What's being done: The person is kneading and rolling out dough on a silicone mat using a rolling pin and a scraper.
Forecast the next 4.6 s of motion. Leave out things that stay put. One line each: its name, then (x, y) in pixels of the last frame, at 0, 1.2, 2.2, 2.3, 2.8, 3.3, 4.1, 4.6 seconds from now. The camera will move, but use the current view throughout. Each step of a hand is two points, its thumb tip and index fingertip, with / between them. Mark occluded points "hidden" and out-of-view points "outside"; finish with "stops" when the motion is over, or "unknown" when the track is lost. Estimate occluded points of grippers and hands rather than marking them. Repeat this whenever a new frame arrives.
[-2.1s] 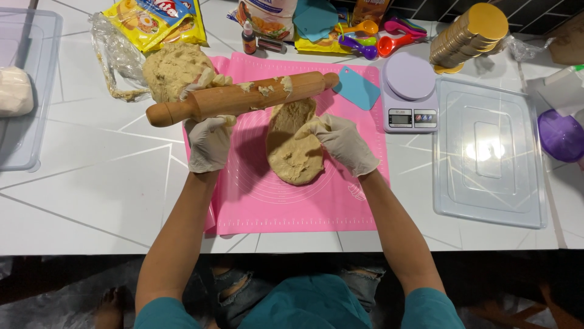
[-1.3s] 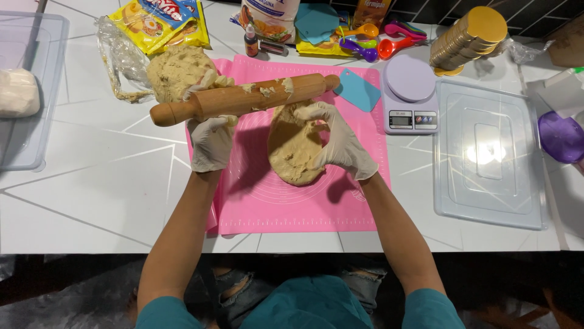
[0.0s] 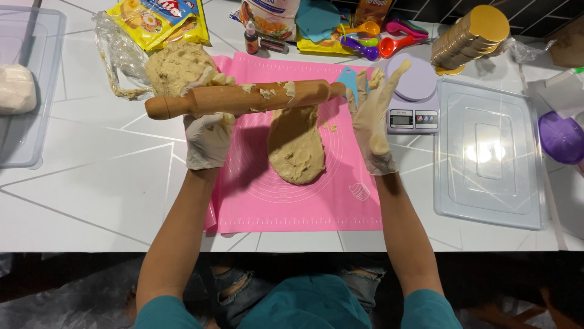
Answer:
left hand: (222, 116)/(204, 92) (224, 115)/(211, 120) (222, 116)/(206, 124) (222, 115)/(207, 122) (224, 115)/(207, 124) (225, 115)/(208, 122) (225, 113)/(208, 123) (213, 108)/(211, 106)
right hand: (386, 141)/(406, 67) (337, 107)/(375, 68) (297, 151)/(314, 103) (298, 151)/(312, 120) (304, 138)/(301, 108) (304, 143)/(310, 126) (305, 148)/(313, 120) (316, 123)/(344, 72)

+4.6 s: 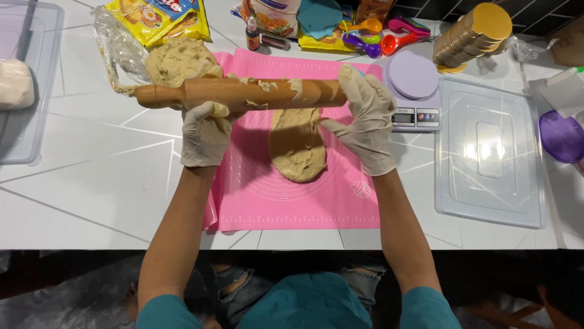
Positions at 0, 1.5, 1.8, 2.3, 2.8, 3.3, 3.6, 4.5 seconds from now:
wooden rolling pin: (251, 94) (298, 146) (302, 151) (304, 151) (300, 126) (306, 160) (302, 138) (302, 135)
left hand: (214, 104)/(212, 102) (270, 145)/(246, 140) (272, 145)/(252, 110) (275, 140)/(250, 100) (278, 94)/(241, 54) (288, 181)/(262, 135) (286, 124)/(254, 82) (285, 122)/(251, 76)
right hand: (319, 120)/(348, 69) (335, 165)/(347, 128) (326, 156)/(347, 118) (340, 147)/(347, 114) (335, 96)/(352, 67) (338, 173)/(350, 137) (332, 119)/(349, 86) (339, 117)/(355, 89)

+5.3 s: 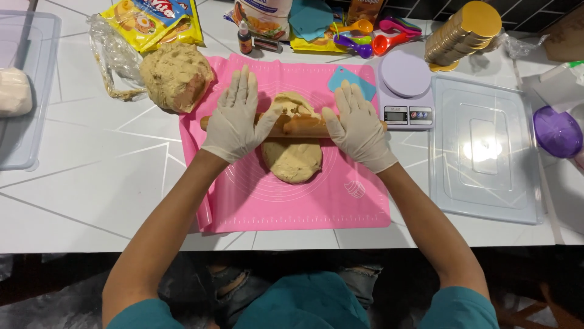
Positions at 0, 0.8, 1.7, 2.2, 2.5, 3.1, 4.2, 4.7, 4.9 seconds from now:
wooden rolling pin: (294, 125) (295, 90) (290, 76) (292, 74) (293, 73) (292, 72) (290, 84) (293, 127) (293, 108)
left hand: (278, 114)/(253, 76) (265, 36)/(237, 11) (272, 55)/(261, 49) (261, 92)/(242, 66) (258, 85)/(251, 49) (242, 53)/(234, 65) (265, 43)/(234, 14) (273, 142)/(253, 107) (276, 103)/(244, 64)
right hand: (325, 115)/(338, 88) (340, 41)/(349, 49) (313, 51)/(323, 58) (328, 90)/(329, 69) (328, 83)/(324, 65) (354, 66)/(348, 68) (323, 53)/(328, 42) (330, 146)/(337, 112) (327, 106)/(333, 77)

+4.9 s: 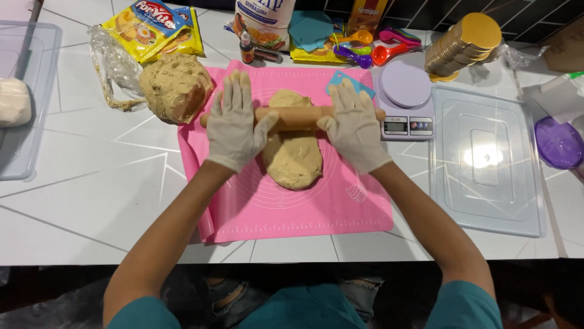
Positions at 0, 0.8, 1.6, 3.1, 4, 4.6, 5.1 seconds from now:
wooden rolling pin: (292, 118) (293, 135) (290, 95) (288, 100) (285, 97) (286, 77) (286, 64)
left hand: (275, 113)/(243, 74) (277, 140)/(254, 107) (267, 49)/(239, 20) (331, 282)/(346, 221) stops
right hand: (326, 116)/(333, 87) (328, 142)/(335, 115) (328, 58)/(328, 54) (318, 77)/(319, 72) (321, 112)/(329, 87) (325, 84)/(337, 88) (342, 50)/(351, 65)

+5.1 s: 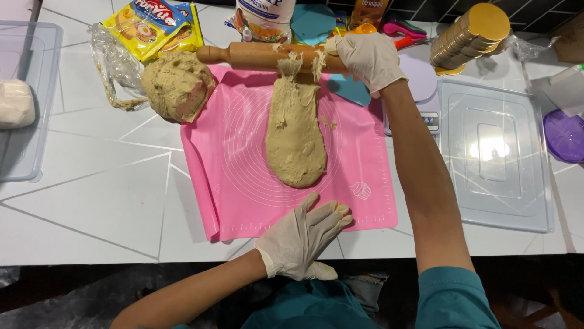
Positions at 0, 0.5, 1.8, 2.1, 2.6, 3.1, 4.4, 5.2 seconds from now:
wooden rolling pin: (288, 58) (282, 45) (294, 61) stops
blue plastic dough scraper: (349, 89) (349, 89) (349, 89) (349, 89) (349, 89) (349, 89) (341, 82) (315, 88)
left hand: (335, 279)/(350, 219) (338, 277)/(349, 214) (258, 81)/(244, 29) (255, 78)/(246, 33) (260, 80)/(254, 44) (262, 82)/(254, 47) stops
right hand: (346, 44)/(355, 59) (354, 49)/(360, 65) (356, 65)/(354, 52) (338, 39)/(348, 63) (338, 51)/(334, 39) (427, 8)/outside (349, 97)/(354, 98) (315, 86)/(323, 89)

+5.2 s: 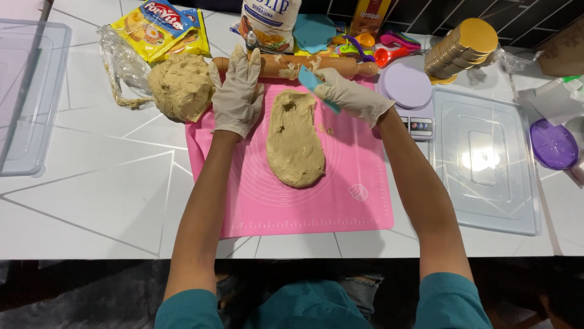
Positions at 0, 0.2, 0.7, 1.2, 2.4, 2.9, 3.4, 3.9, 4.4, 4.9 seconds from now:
blue plastic dough scraper: (318, 89) (297, 91) (272, 98) (278, 102) (299, 76) (322, 80) (307, 75) (297, 80) (295, 82) (302, 78)
left hand: (263, 85)/(258, 53) (262, 83)/(258, 54) (244, 91)/(258, 53) (262, 83)/(258, 52) (262, 86)/(258, 53) (260, 84)/(257, 51) (261, 86)/(261, 51) (272, 79)/(244, 47) (272, 84)/(268, 90) (271, 84)/(267, 87)
right hand: (317, 88)/(324, 92) (303, 100)/(305, 100) (287, 100)/(288, 102) (294, 101)/(295, 102) (315, 79)/(314, 82) (330, 83)/(327, 77) (317, 76)/(314, 72) (303, 77)/(295, 66) (300, 85)/(312, 77) (303, 80)/(307, 74)

